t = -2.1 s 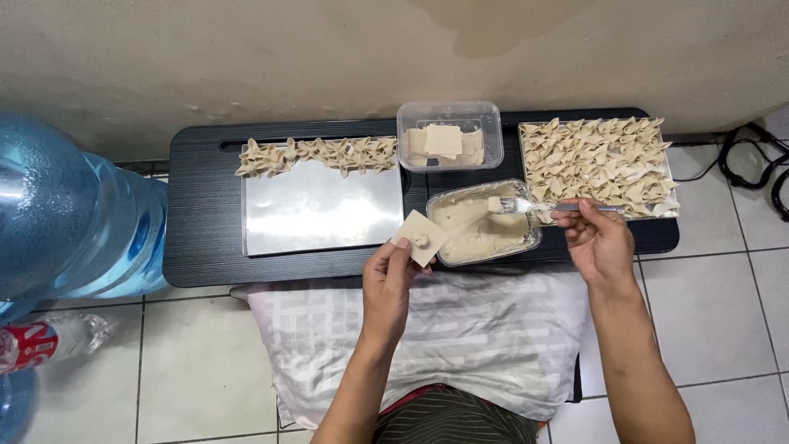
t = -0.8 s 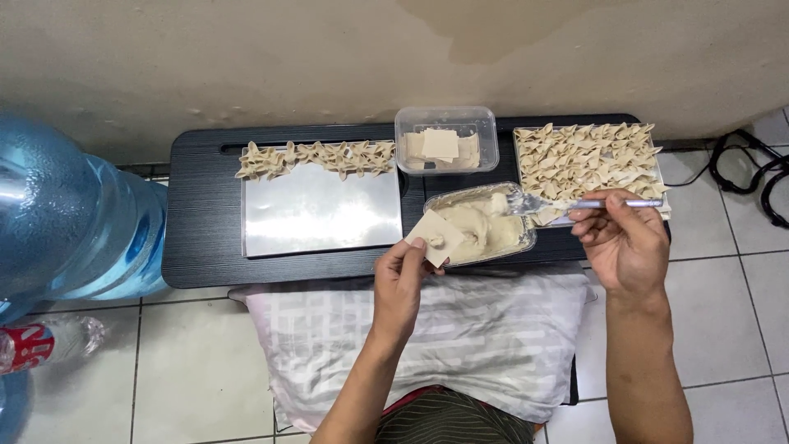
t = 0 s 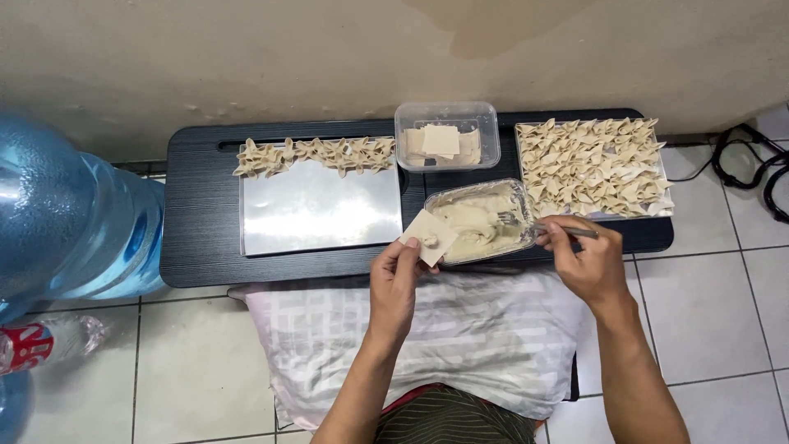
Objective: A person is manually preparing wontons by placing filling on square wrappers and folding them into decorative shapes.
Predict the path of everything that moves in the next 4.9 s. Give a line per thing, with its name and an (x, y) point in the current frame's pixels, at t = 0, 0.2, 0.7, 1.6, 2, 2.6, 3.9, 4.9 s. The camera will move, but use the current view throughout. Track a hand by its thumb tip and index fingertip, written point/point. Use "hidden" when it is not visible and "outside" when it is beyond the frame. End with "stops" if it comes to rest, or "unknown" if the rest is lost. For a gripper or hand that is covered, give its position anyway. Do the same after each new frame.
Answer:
metal fork: (547, 227) (519, 230) (512, 211) (522, 205) (532, 202) (548, 195) (571, 194) (566, 203)
right hand: (548, 222)/(537, 226) (522, 227)/(511, 230) (517, 205)/(502, 211) (537, 195)/(521, 199) (552, 190)/(536, 194) (565, 185)/(548, 188) (589, 184)/(570, 187) (586, 192)/(567, 197)

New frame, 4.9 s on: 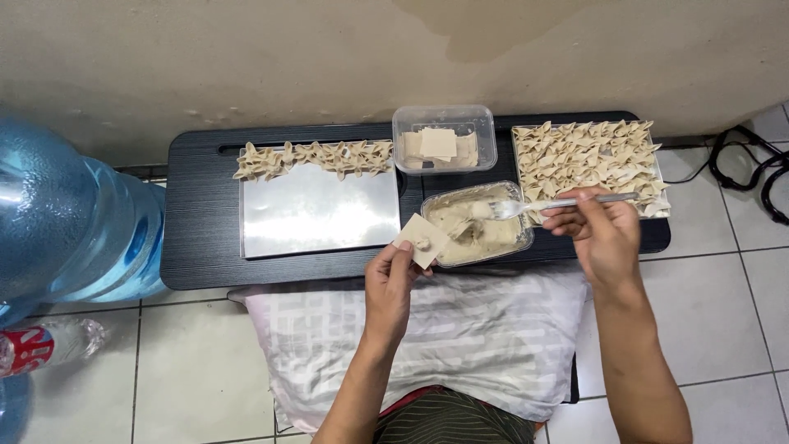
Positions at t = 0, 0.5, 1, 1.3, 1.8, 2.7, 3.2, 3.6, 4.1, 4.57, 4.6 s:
metal fork: (561, 203) (536, 229) (498, 229) (515, 217) (524, 211) (559, 196) (583, 189) (569, 215) (546, 222) (551, 254) (550, 255)
square wonton wrapper with filling: (422, 241) (420, 239) (422, 238) (420, 239) (418, 238) (423, 240) (428, 240) (440, 243) (438, 247) (415, 241) (414, 241)
left hand: (407, 243)/(430, 247) (408, 241)/(427, 243) (411, 241)/(429, 244) (407, 240)/(427, 243) (405, 240)/(425, 244) (410, 242)/(428, 240) (415, 243)/(436, 248) (425, 246)/(442, 268) (424, 250)/(441, 280) (403, 251)/(419, 283) (401, 251)/(415, 285)
right hand: (580, 193)/(561, 198) (530, 226)/(521, 229) (495, 229)/(487, 233) (529, 210)/(513, 213) (542, 202)/(527, 204) (583, 188)/(564, 190) (611, 179)/(593, 182) (598, 201)/(578, 205) (576, 209)/(550, 212) (570, 260)/(549, 250) (568, 263)/(550, 251)

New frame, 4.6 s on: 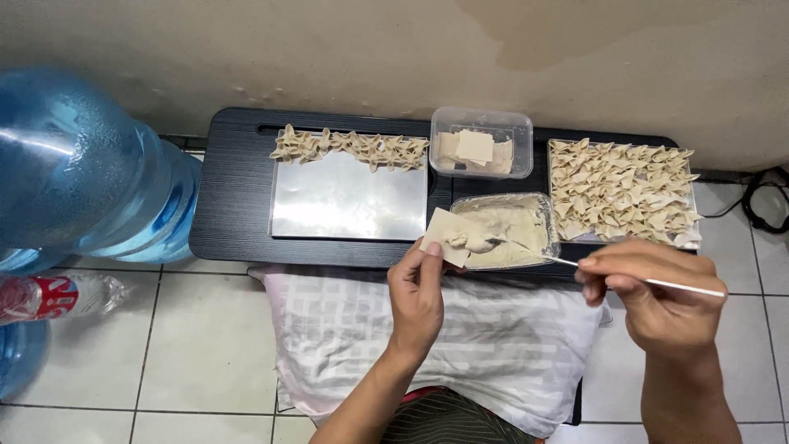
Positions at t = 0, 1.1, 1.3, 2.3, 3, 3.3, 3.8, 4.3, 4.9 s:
metal fork: (589, 266) (571, 280) (576, 279) (586, 272) (582, 279) (590, 279) (581, 281) (595, 272) (594, 276)
square wonton wrapper with filling: (449, 237) (452, 236) (447, 234) (444, 233) (448, 241) (451, 243) (462, 248) (463, 244) (450, 240)
left hand: (436, 246)/(445, 281) (438, 249)/(466, 265) (434, 250)/(461, 242) (434, 250)/(459, 241) (431, 252)/(449, 279) (435, 254)/(444, 291) (443, 253)/(467, 257) (446, 249)/(477, 249) (439, 254)/(466, 248)
right hand: (608, 276)/(588, 263) (586, 294)/(574, 285) (581, 291)/(576, 280) (592, 286)/(589, 275) (598, 289)/(589, 280) (598, 285)/(594, 273) (589, 295)/(587, 277) (613, 286)/(599, 271) (606, 288)/(598, 275)

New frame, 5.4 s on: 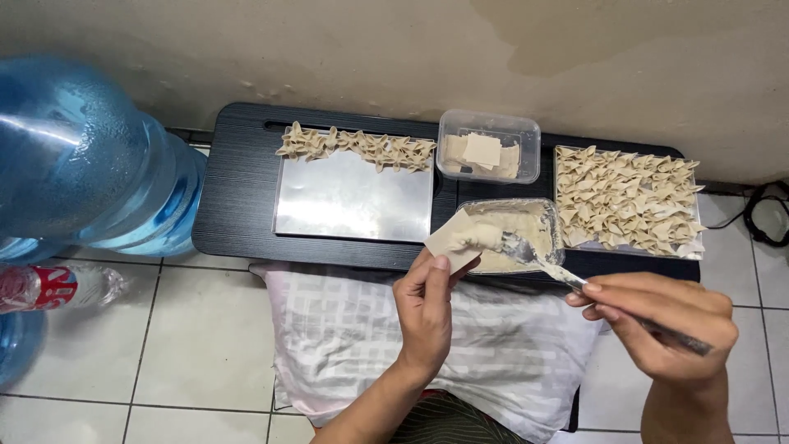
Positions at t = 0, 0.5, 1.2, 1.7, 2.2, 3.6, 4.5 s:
left hand: (443, 258)/(469, 245) (447, 255)/(440, 294) (439, 251)/(468, 253) (442, 258)/(468, 251) (439, 259)/(461, 276) (435, 247)/(465, 272) (454, 260)/(464, 240)

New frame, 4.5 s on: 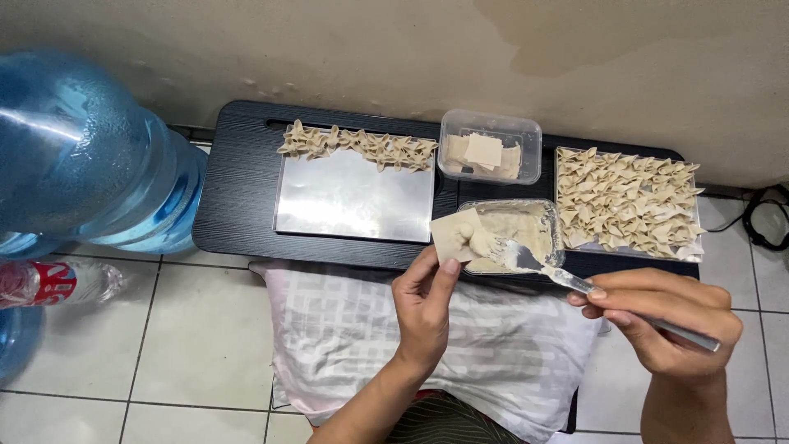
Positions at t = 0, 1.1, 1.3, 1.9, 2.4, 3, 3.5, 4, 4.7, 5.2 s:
metal fork: (594, 291) (590, 292) (603, 285) (617, 268) (587, 273) (576, 273) (590, 265) (603, 253) (566, 267) (572, 271)
square wonton wrapper with filling: (459, 238) (457, 239) (455, 240) (463, 240) (469, 237) (468, 233) (461, 224) (460, 223) (459, 224) (447, 222)
left hand: (456, 260)/(465, 240) (442, 245)/(464, 246) (441, 247)/(460, 261) (451, 244)/(448, 285) (456, 243)/(451, 282) (451, 241)/(442, 282) (452, 237)/(449, 274) (448, 229)/(449, 269) (446, 233)/(447, 271) (433, 237)/(440, 272)
right hand: (602, 306)/(594, 298) (603, 308)/(602, 286) (619, 299)/(618, 281) (641, 279)/(633, 262) (606, 283)/(599, 270) (597, 290)/(588, 271) (608, 278)/(601, 260) (625, 270)/(620, 252) (586, 287)/(577, 268) (596, 289)/(587, 270)

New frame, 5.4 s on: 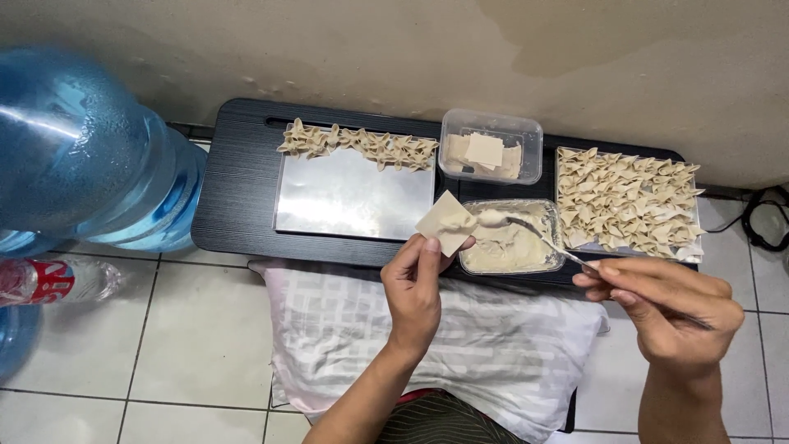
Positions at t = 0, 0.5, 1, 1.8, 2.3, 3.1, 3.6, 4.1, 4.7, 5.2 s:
metal fork: (589, 268) (572, 268) (572, 267) (604, 267) (613, 273) (632, 275) (659, 246) (543, 259) (544, 262) hidden
square wonton wrapper with filling: (446, 223) (461, 231) (462, 229) (463, 227) (463, 225) (459, 225) (456, 227) (463, 227) (474, 234) (485, 240)
left hand: (436, 240)/(459, 253) (451, 246)/(469, 259) (456, 246)/(475, 256) (455, 241)/(469, 271) (457, 239)/(471, 266) (450, 236)/(455, 267) (443, 237)/(442, 271) (446, 237)/(463, 232) (459, 242)/(478, 243) (473, 248)/(489, 246)
right hand: (611, 284)/(605, 267) (592, 284)/(584, 266) (594, 288)/(587, 266) (624, 278)/(619, 260) (640, 288)/(630, 266) (670, 297)/(648, 277) (697, 267)/(683, 248) (548, 271)/(539, 264) (563, 271)/(564, 238) (504, 264)/(518, 228)

